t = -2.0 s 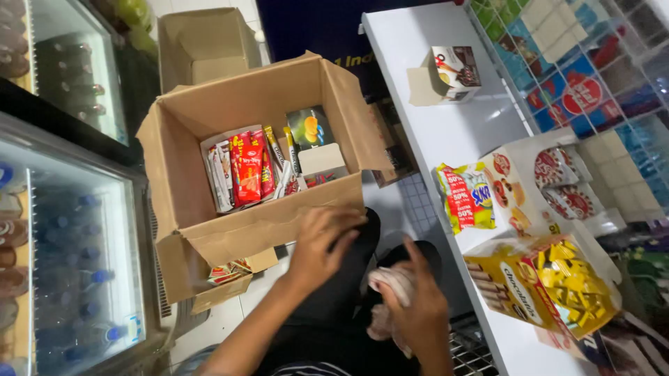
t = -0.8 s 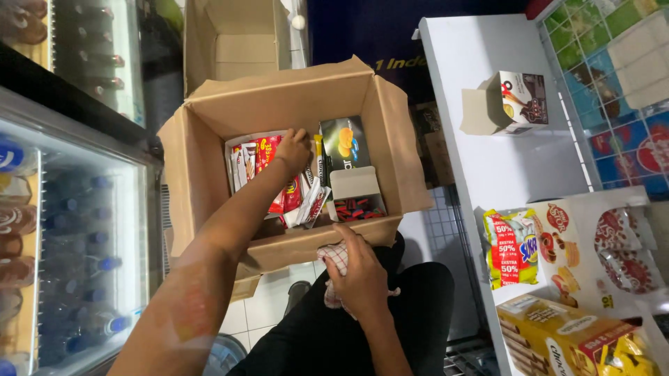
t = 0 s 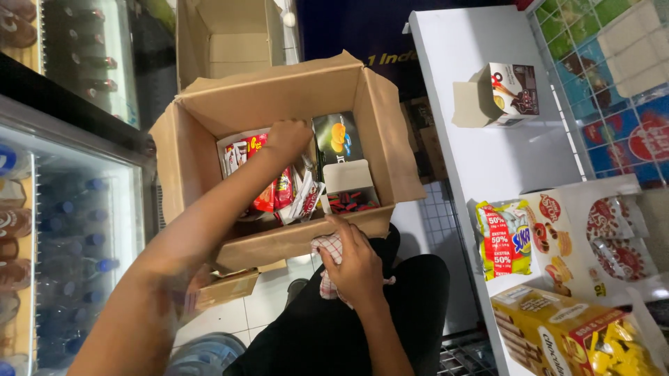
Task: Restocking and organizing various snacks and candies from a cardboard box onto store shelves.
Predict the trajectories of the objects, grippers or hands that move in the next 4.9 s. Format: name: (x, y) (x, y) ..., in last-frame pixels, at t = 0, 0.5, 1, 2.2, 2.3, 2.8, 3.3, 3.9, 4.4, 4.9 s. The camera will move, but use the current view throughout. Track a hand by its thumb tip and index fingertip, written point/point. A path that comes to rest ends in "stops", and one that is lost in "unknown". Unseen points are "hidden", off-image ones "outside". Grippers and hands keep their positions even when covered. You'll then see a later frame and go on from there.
pink and white checkered cloth: (327, 259) (361, 309) outside outside outside outside outside outside outside outside
yellow and white Chocolatos wafer stick: (310, 155) (391, 257) (459, 347) (409, 328) (403, 311) (429, 347) outside outside (402, 364) (394, 353)
left hand: (298, 147)/(300, 138) (343, 276)/(353, 246) (394, 354)/(407, 321) (387, 318)/(380, 270) (381, 288)/(378, 269) (411, 324)/(419, 321) (409, 334)/(421, 337) (422, 346)/(443, 332) (424, 328)/(444, 317) (409, 309)/(428, 298)
right hand: (320, 250)/(330, 215) (372, 292)/(388, 280) (437, 362)/(453, 358) outside/(467, 371) outside outside/(396, 375) outside/(444, 365) outside outside outside

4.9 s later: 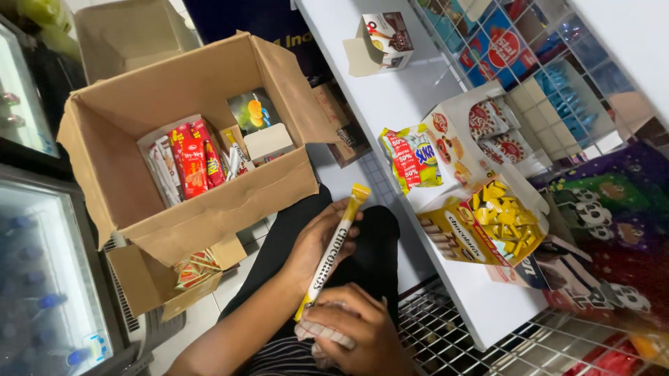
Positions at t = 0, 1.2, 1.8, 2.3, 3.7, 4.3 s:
pink and white checkered cloth: (322, 334) (376, 247) (353, 302) (376, 269) (371, 279) (346, 290)
yellow and white Chocolatos wafer stick: (333, 251) (352, 266) (338, 232) (358, 252) (355, 258) (337, 229)
left hand: (338, 215)/(354, 203) (353, 225)/(366, 214) (331, 208)/(339, 189) (358, 252)/(360, 216) (362, 243)/(373, 218) (332, 198)/(334, 175)
right hand: (321, 337)/(310, 316) (375, 237)/(381, 216) (337, 297)/(349, 274) (372, 253)/(386, 239) (366, 263)/(374, 255) (335, 291)/(336, 278)

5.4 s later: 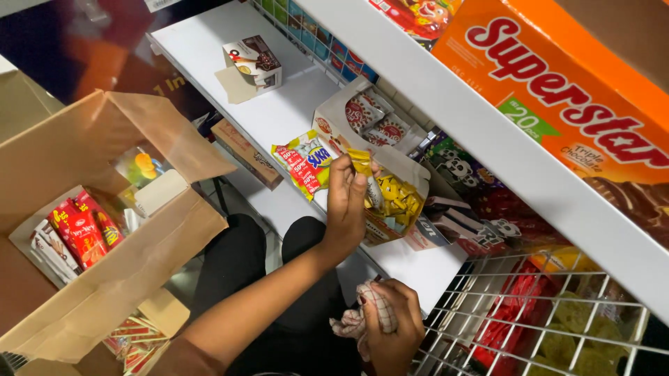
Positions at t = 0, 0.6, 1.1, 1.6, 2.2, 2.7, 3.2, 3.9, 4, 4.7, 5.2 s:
pink and white checkered cloth: (366, 312) (362, 309) (375, 305) (289, 294) (175, 280) (179, 277) (168, 267) (154, 257) (154, 260) (182, 306) (264, 331)
yellow and white Chocolatos wafer stick: (131, 209) (131, 209) (131, 209) (131, 209) (131, 209) (131, 209) (132, 211) (134, 214) (134, 215) (170, 260) (265, 285)
left hand: (363, 177)/(364, 161) (390, 201)/(399, 179) (403, 209)/(414, 200) (354, 191)/(359, 169) (36, 278)/(33, 268) (134, 218)/(139, 213) (161, 222)/(157, 220) (142, 209)/(140, 206) (126, 204)/(120, 202) (173, 298)/(184, 263) (249, 304)/(271, 284)

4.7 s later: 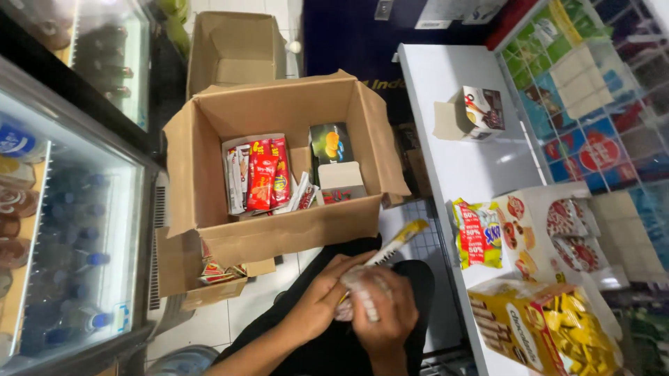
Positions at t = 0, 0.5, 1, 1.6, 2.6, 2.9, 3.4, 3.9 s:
pink and white checkered cloth: (361, 290) (408, 359) (401, 367) (407, 368) (404, 335) (475, 356) (392, 366) outside
yellow and white Chocolatos wafer stick: (385, 254) (435, 322) (431, 320) (433, 332) (405, 312) (420, 349) (412, 319) (409, 300)
left hand: (351, 277)/(369, 253) (396, 321)/(415, 314) (394, 323)/(415, 308) (402, 323)/(423, 316) (396, 320)/(408, 296) (408, 353)/(426, 329) (397, 315)/(416, 295) (399, 302)/(413, 290)
right hand: (360, 281)/(364, 273) (411, 344)/(428, 336) (403, 355)/(419, 346) (411, 351)/(422, 344) (410, 325)/(420, 313) (474, 340)/(492, 333) (391, 355)/(400, 343) (373, 366)/(381, 353)

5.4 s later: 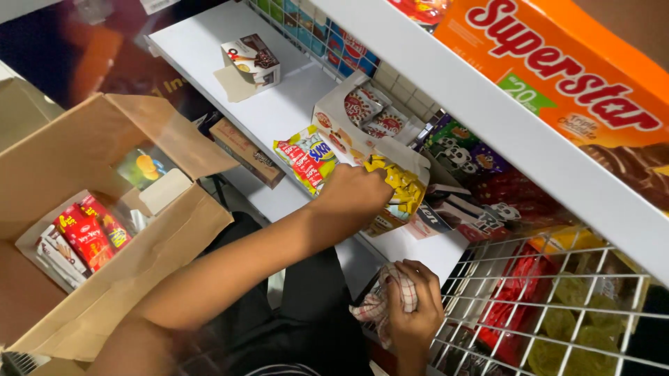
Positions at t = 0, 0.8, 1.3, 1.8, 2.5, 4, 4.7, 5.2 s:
pink and white checkered cloth: (387, 299) (393, 295) (376, 286) (383, 265) (409, 257) (375, 250) (361, 187) (355, 178)
yellow and white Chocolatos wafer stick: (374, 167) hidden hidden (416, 219) hidden hidden hidden hidden
yellow Chocolatos display box: (395, 196) (395, 196) (391, 189) (401, 183) (390, 189) (377, 187) (368, 140) (356, 131)
white Slai O'lai biscuit box: (361, 117) (361, 117) (361, 117) (361, 117) (361, 117) (358, 116) (321, 85) (317, 77)
yellow and red Sukro snack packet: (306, 158) (306, 158) (306, 158) (306, 158) (306, 158) (306, 158) (306, 158) (289, 133)
left hand: (374, 200)/(379, 197) (406, 215)/(405, 212) (409, 242)/(404, 237) (409, 236)/(427, 216) (408, 204)/(430, 190) (337, 136)/(348, 108) (307, 106)/(311, 74) (315, 160)/(319, 112)
right hand: (391, 279)/(400, 264) (399, 275)/(409, 260) (383, 234)/(403, 220) (393, 230)/(410, 202) (410, 238)/(426, 217) (382, 229)/(393, 222) (364, 174)/(373, 170) (357, 163)/(368, 161)

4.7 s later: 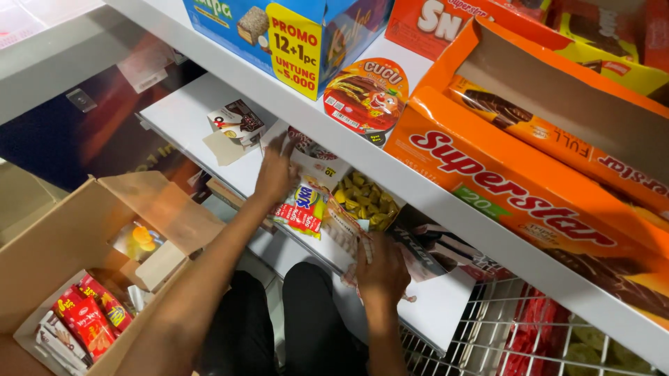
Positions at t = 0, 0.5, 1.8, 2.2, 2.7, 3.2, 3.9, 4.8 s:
pink and white checkered cloth: (361, 256) (354, 247) (399, 320) (370, 319) (310, 241) (305, 202) (268, 159) (396, 300)
yellow Chocolatos display box: (362, 209) (348, 202) (386, 196) (359, 181) stops
white Slai O'lai biscuit box: (308, 155) (303, 153) (303, 153) (302, 148) (274, 152) (252, 133) (213, 101) (185, 108)
small white and brown snack carton: (236, 124) (236, 124) (236, 124) (236, 124) (230, 138) (187, 156) (214, 227) (332, 217)
yellow and red Sukro snack packet: (302, 209) (283, 201) (286, 206) stops
left hand: (297, 172)/(298, 142) (312, 227)/(310, 180) (381, 184)/(378, 160) (319, 170)/(308, 140) (232, 144)/(224, 151) (184, 171)/(182, 174) (204, 254)/(198, 249) (317, 250)/(312, 225)
right hand: (362, 242)/(370, 237) (354, 231)/(364, 228) (396, 304)/(431, 275) (367, 304)/(391, 270) (302, 216)/(318, 174) (290, 172)/(286, 149) (253, 139)/(245, 101) (391, 300)/(387, 279)

